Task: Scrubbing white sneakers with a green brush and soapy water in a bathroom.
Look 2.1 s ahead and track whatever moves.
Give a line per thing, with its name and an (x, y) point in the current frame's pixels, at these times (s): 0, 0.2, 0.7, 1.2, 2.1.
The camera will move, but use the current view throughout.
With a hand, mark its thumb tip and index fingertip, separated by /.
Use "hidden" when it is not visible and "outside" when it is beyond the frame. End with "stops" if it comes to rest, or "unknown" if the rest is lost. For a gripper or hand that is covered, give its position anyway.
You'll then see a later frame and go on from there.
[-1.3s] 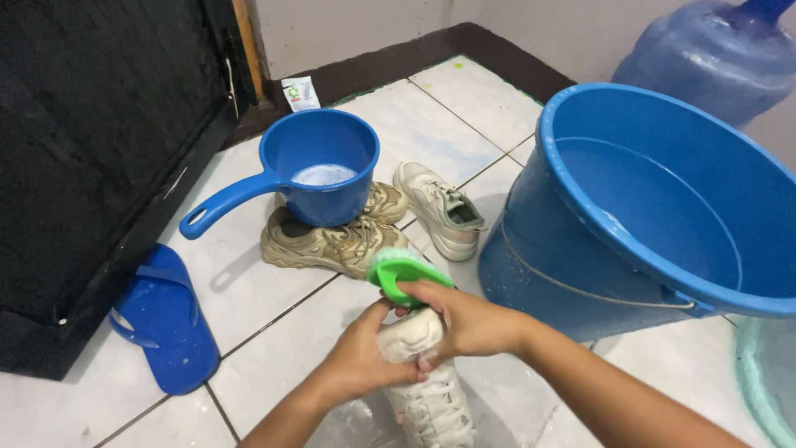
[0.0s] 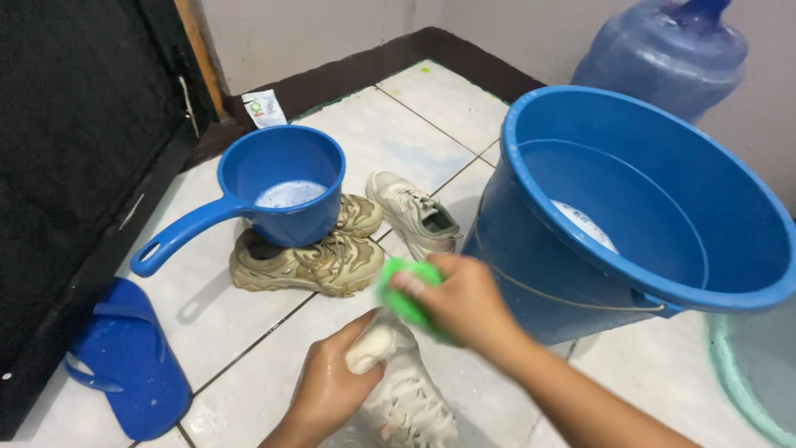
green scrub brush: (412, 294) (369, 304) (419, 354) (406, 370) (362, 363)
white sneaker: (404, 388) (391, 399) (357, 405) (345, 389) (359, 422)
left hand: (383, 360)/(380, 314) (368, 373)/(374, 337) (323, 385)/(348, 353) (305, 349)/(333, 322) (339, 412)/(359, 352)
right hand: (395, 293)/(413, 295) (377, 298)/(385, 295) (393, 355)/(423, 346) (382, 352)/(387, 364) (366, 349)/(390, 348)

